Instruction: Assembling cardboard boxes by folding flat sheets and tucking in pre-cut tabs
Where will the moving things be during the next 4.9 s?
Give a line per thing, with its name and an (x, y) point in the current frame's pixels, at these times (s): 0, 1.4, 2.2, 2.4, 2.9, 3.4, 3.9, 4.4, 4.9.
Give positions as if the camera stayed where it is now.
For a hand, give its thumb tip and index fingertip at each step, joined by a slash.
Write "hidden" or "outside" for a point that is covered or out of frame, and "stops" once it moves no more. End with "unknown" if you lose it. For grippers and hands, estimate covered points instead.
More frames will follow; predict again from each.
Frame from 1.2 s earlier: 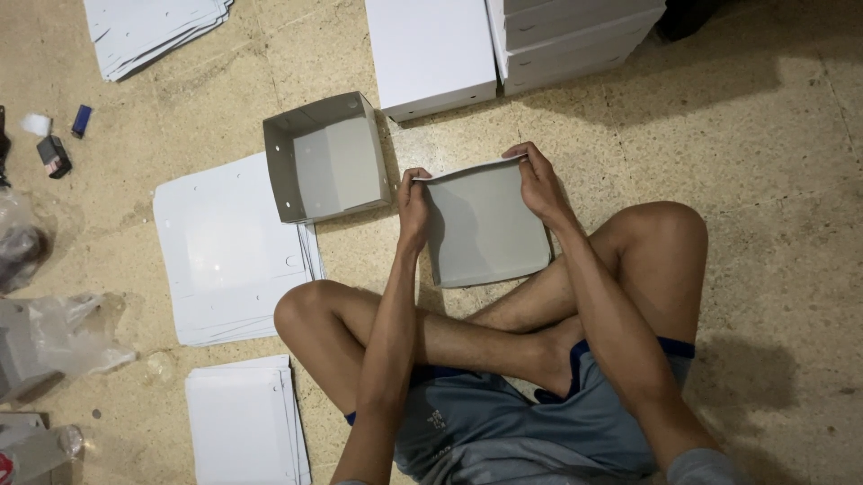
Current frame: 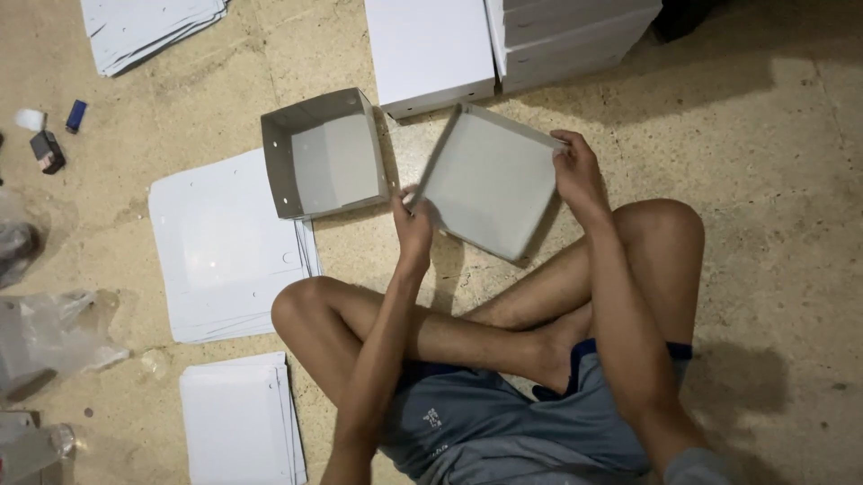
shallow cardboard box lid, white outside and gray inside: (488, 182) (471, 249) (468, 243) (469, 203) (480, 218) (471, 230) (471, 234) (482, 208) (474, 224)
left hand: (425, 201)/(415, 187) (402, 206)/(416, 201) (400, 196)/(411, 192) (397, 200)/(396, 174) (433, 189)/(417, 167) (400, 194)/(415, 182) (401, 195)/(416, 191) (406, 201)/(409, 198) (417, 186)/(402, 150)
right hand: (558, 154)/(552, 132) (494, 173)/(486, 180) (493, 165)/(486, 160) (503, 170)/(514, 158) (531, 164)/(515, 147) (515, 166)/(493, 160) (515, 172)/(491, 167) (530, 195)/(538, 148) (522, 165)/(503, 155)

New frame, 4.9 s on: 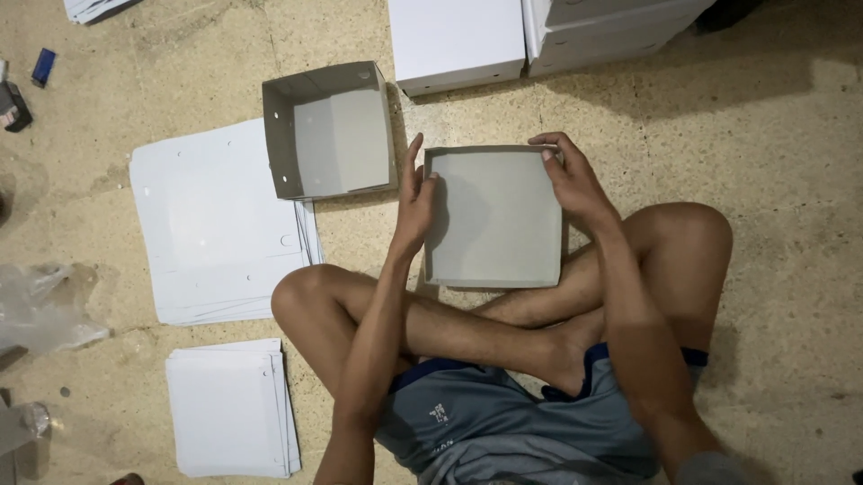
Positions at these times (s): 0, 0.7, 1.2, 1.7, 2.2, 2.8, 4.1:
shallow cardboard box lid, white outside and gray inside: (494, 217) (483, 234) (492, 211) (500, 205) (511, 178) (496, 138) (407, 186)
deep gray cardboard box base with holes: (328, 132) (328, 132) (328, 132) (328, 132) (328, 132) (301, 138) (400, 222)
left hand: (435, 172)/(420, 132) (417, 187)/(424, 172) (433, 178)/(421, 152) (450, 191)/(433, 151) (483, 184)/(453, 165) (381, 186)/(360, 158) (379, 220)/(363, 218)
right hand: (549, 156)/(529, 144) (522, 163)/(512, 166) (546, 146)/(547, 127) (565, 140)/(553, 121) (587, 121)/(530, 128) (517, 160)/(485, 162) (453, 176)/(466, 171)

